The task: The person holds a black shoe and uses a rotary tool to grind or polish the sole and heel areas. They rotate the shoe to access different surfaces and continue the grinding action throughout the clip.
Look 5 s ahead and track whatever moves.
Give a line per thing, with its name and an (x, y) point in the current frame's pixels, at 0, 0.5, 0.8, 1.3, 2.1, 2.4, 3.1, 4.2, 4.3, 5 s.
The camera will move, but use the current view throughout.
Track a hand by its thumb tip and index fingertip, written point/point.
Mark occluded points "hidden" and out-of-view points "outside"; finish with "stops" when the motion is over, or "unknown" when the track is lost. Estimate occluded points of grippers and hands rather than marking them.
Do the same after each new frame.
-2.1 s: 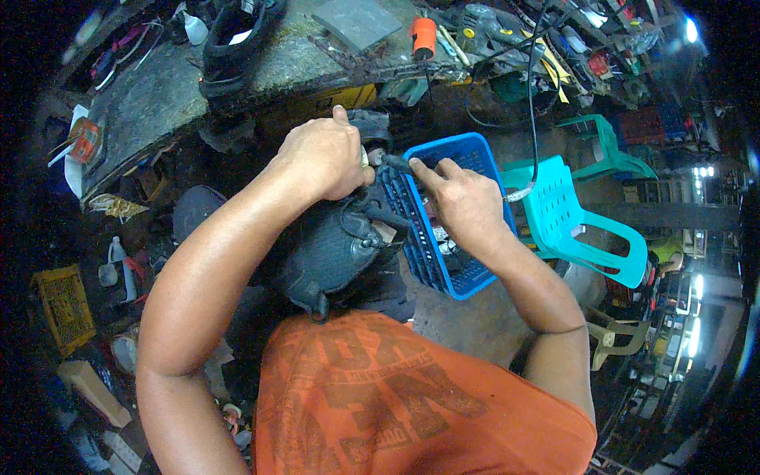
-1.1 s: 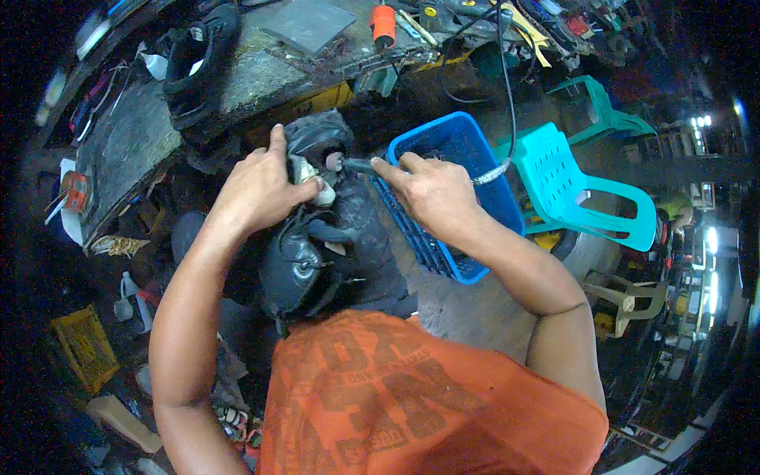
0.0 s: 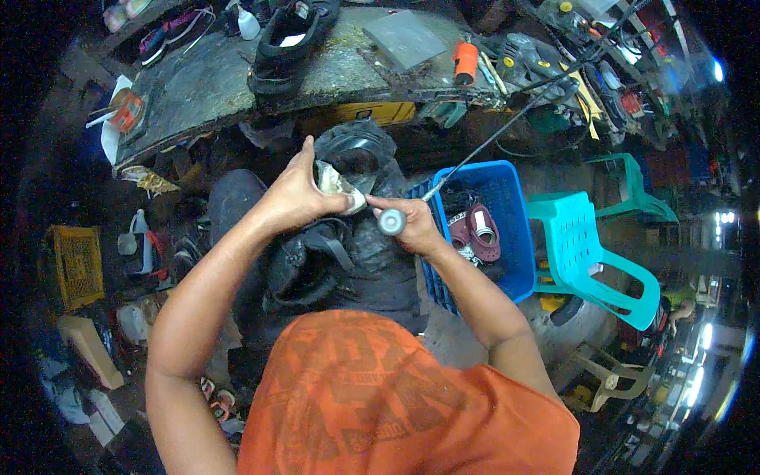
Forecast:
black shoe with loose sole: (323, 228) (340, 239) (341, 241) (339, 238) (345, 224) (350, 220) (316, 215) (317, 211) (315, 209) (310, 209)
rotary grinding tool: (395, 218) (435, 190) (422, 190) (414, 190) (430, 173) (431, 176) (427, 200) (407, 176) stops
left hand: (349, 203)/(302, 137) (355, 215)/(317, 137) (360, 207)/(328, 134) (363, 208)/(329, 133) (376, 199)/(344, 123) (382, 199)/(351, 119) (354, 199)/(355, 126) (354, 192)/(333, 147) stops
right hand: (373, 219)/(364, 199) (437, 198)/(429, 168) (434, 202)/(432, 183) (423, 200)/(422, 185) (436, 188)/(438, 170) (438, 187)/(439, 170) (446, 216)/(438, 193) (428, 196)/(423, 175) stops

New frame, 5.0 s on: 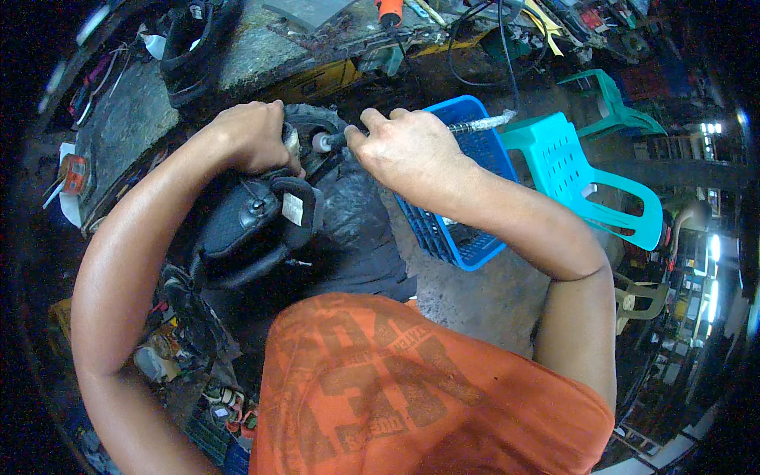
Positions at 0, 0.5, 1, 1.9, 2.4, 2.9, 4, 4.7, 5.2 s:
black shoe with loose sole: (261, 202) (261, 202) (258, 200) (256, 199) (262, 200) (265, 196) (282, 226) (296, 263) (318, 275)
rotary grinding tool: (347, 139) (344, 144) (345, 140) (340, 152) (348, 136) (348, 138) (460, 85) (383, 87) (400, 139)
left hand: (295, 174)/(266, 128) (296, 175)/(265, 129) (295, 174)/(265, 128) (295, 174)/(264, 127) (297, 173)/(264, 128) (303, 167)/(267, 140) (287, 152)/(300, 166) (290, 195)/(317, 200) (268, 228)/(301, 212)
right hand: (376, 155)/(361, 129) (375, 162)/(359, 136) (376, 158)/(360, 133) (367, 168)/(354, 146) (378, 153)/(364, 128) (380, 155)/(364, 129) (459, 105)/(456, 90) (382, 100)/(384, 87) (397, 152)/(396, 142)

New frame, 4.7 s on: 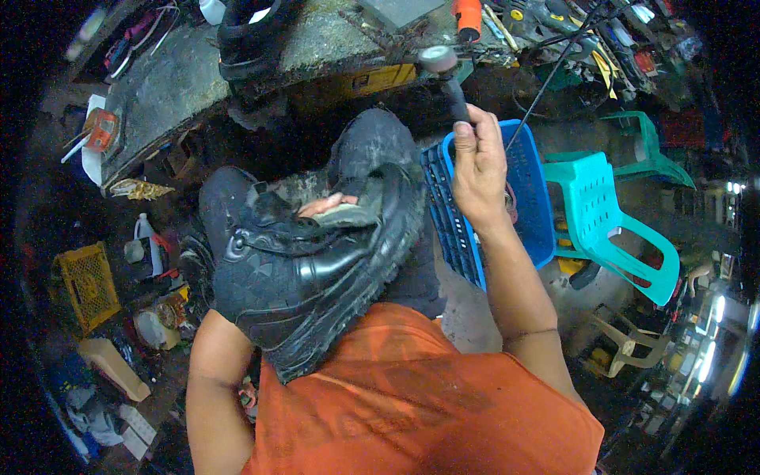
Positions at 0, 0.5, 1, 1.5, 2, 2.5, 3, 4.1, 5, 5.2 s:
black shoe with loose sole: (327, 261) (351, 280) (347, 266) (315, 197) (300, 194) (308, 185) (343, 125) (176, 200) (177, 202) (180, 194)
rotary grinding tool: (457, 107) (460, 160) (528, 113) (486, 128) (405, 154) (454, 163) (512, 194) (420, 222) (228, 247) (237, 231)
left hand: (336, 194)/(362, 203) (313, 229)/(347, 216) (293, 321)/(279, 249) (252, 221)/(182, 196) (338, 223)/(295, 211) (327, 203)/(265, 187) (359, 166)/(272, 106) (200, 241)/(124, 218) (192, 213)/(123, 190) (194, 206)/(128, 189)
right hand: (456, 121)/(456, 106) (455, 174)/(454, 162) (516, 125)/(512, 112) (477, 148)/(474, 136) (393, 167)/(403, 144) (438, 172)/(441, 150) (507, 206)/(508, 179) (447, 236)/(430, 210) (252, 241)/(231, 233) (258, 228)/(241, 219)

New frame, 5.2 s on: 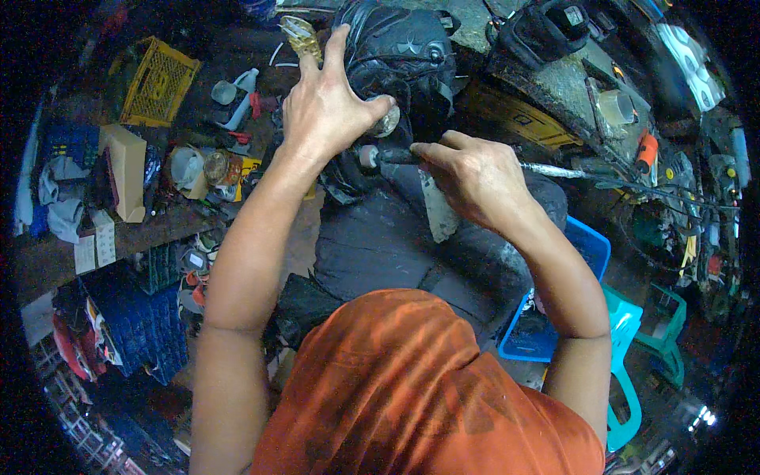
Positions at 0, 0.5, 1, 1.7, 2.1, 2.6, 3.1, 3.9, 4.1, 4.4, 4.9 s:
black shoe with loose sole: (392, 81) (394, 81) (394, 82) (396, 84) (397, 84) (401, 91) stops
left hand: (385, 101)/(337, 27) (390, 102)/(343, 29) (394, 104)/(346, 29) (394, 104)/(352, 29) (391, 103)/(359, 25) (393, 110)/(369, 30) stops
right hand: (433, 169)/(422, 149) (425, 163)/(415, 147) (428, 154)/(418, 137) (427, 147)/(418, 131) (422, 154)/(415, 141) stops

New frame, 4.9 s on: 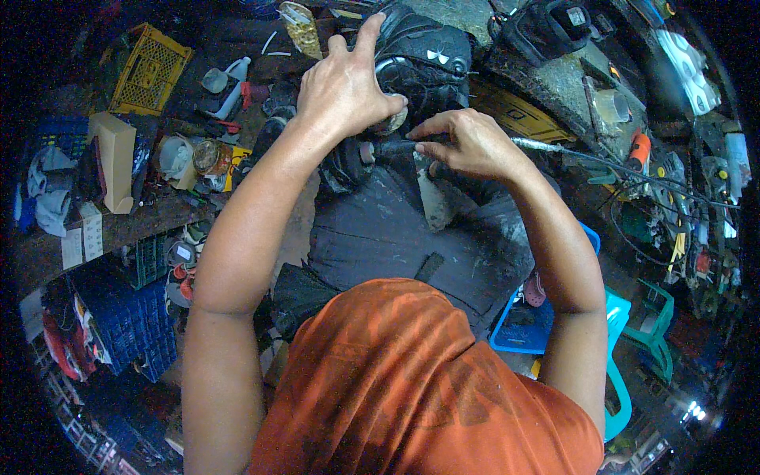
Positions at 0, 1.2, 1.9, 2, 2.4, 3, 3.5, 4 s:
right hand: (419, 149)/(413, 136) (419, 158)/(414, 145) (419, 156)/(411, 143) (419, 159)/(411, 145) (419, 166)/(414, 151) (420, 169)/(416, 155) (419, 171)/(414, 157) (408, 171)/(405, 158)

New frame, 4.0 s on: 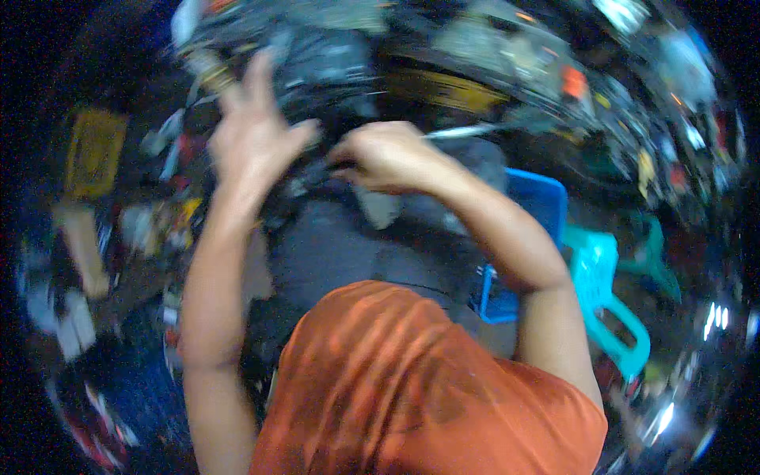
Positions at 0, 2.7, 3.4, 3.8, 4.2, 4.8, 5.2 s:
rotary grinding tool: (335, 166) (341, 161) (342, 160) (342, 162) (342, 162) (345, 151) (340, 160)
left hand: (305, 126)/(262, 53) (305, 111)/(236, 73) (305, 112)/(236, 73) (309, 110)/(235, 73) stops
right hand: (339, 179)/(335, 168) (356, 162)/(348, 149) (353, 164)/(346, 152) (351, 166)/(345, 152) (351, 166)/(345, 153) (357, 154)/(350, 140) (353, 164)/(346, 151)

